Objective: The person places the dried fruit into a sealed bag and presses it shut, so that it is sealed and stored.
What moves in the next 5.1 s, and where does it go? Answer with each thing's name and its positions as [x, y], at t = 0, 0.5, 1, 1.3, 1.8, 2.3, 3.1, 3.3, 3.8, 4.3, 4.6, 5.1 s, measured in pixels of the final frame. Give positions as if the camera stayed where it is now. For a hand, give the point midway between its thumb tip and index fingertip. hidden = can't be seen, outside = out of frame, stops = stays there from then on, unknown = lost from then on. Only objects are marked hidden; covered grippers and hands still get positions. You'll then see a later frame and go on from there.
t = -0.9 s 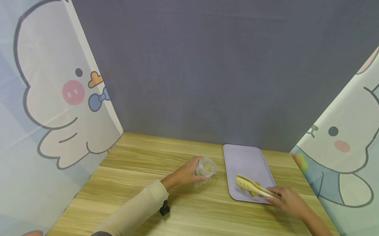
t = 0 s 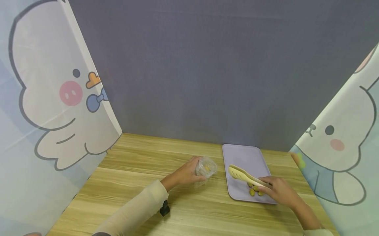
pale yellow tongs: [249, 178] [243, 172] [235, 168] [230, 166] [225, 165] [228, 164] [243, 169] [248, 171] [256, 176] [262, 181] [263, 184] [262, 185]
right hand: [259, 190] [253, 184] [245, 179] [240, 176] [234, 176] [238, 174] [253, 179] [257, 182] [266, 188] [273, 194] [276, 196] [275, 197]

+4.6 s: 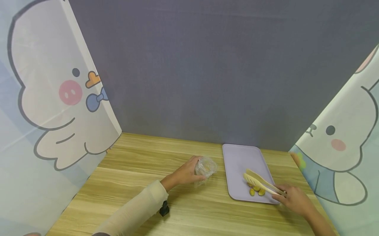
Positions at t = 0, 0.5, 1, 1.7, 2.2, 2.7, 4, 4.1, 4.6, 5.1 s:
pale yellow tongs: [264, 184] [263, 185] [262, 185] [263, 186] [262, 186] [262, 183] [247, 172] [245, 171] [237, 167] [230, 166]
right hand: [276, 196] [275, 197] [275, 197] [276, 198] [275, 198] [275, 195] [258, 183] [256, 182] [249, 177] [240, 176]

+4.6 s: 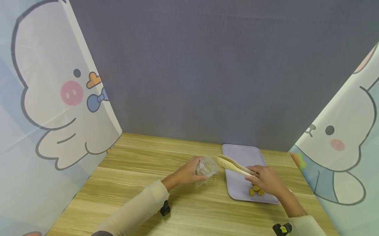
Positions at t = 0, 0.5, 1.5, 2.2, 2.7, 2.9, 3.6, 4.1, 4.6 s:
pale yellow tongs: [236, 167] [229, 166] [228, 165] [243, 170] [251, 172] [257, 173] [265, 181] [271, 184] [271, 185]
right hand: [248, 177] [239, 175] [239, 175] [255, 180] [263, 183] [267, 185] [276, 192] [283, 198] [283, 199]

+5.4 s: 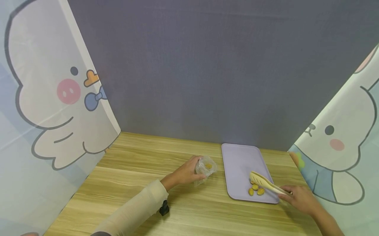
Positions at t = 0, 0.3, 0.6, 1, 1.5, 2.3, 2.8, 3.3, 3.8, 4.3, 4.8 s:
pale yellow tongs: [270, 184] [269, 184] [268, 181] [264, 178] [257, 173] [244, 168] [235, 166] [228, 165] [226, 164] [234, 165] [245, 170]
yellow dried fruit piece: [252, 182] [252, 181] [250, 179] [246, 176] [239, 171] [228, 165] [218, 164] [212, 166] [211, 166] hidden hidden
right hand: [282, 198] [282, 197] [280, 194] [275, 190] [268, 185] [255, 178] [245, 176] [238, 176] [236, 175] [243, 175] [255, 180]

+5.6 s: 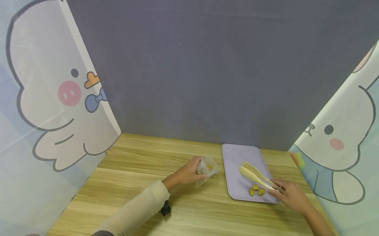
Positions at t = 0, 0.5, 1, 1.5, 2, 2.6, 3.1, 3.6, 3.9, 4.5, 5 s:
pale yellow tongs: [261, 178] [267, 185] [275, 192] [279, 195] [279, 197] [280, 195] [280, 192] [273, 187] [267, 183] [258, 177] [249, 173]
right hand: [272, 190] [279, 199] [287, 206] [292, 210] [294, 212] [296, 211] [294, 206] [284, 200] [279, 196] [268, 190] [260, 185]

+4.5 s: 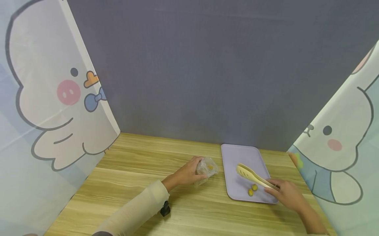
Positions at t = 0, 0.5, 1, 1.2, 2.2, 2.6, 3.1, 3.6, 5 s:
pale yellow tongs: [257, 178] [248, 173] [239, 169] [235, 167] [225, 164] [228, 163] [237, 166] [244, 170] [266, 185]
right hand: [267, 190] [259, 185] [248, 179] [245, 178] [234, 174] [238, 173] [247, 177] [255, 182] [278, 198]

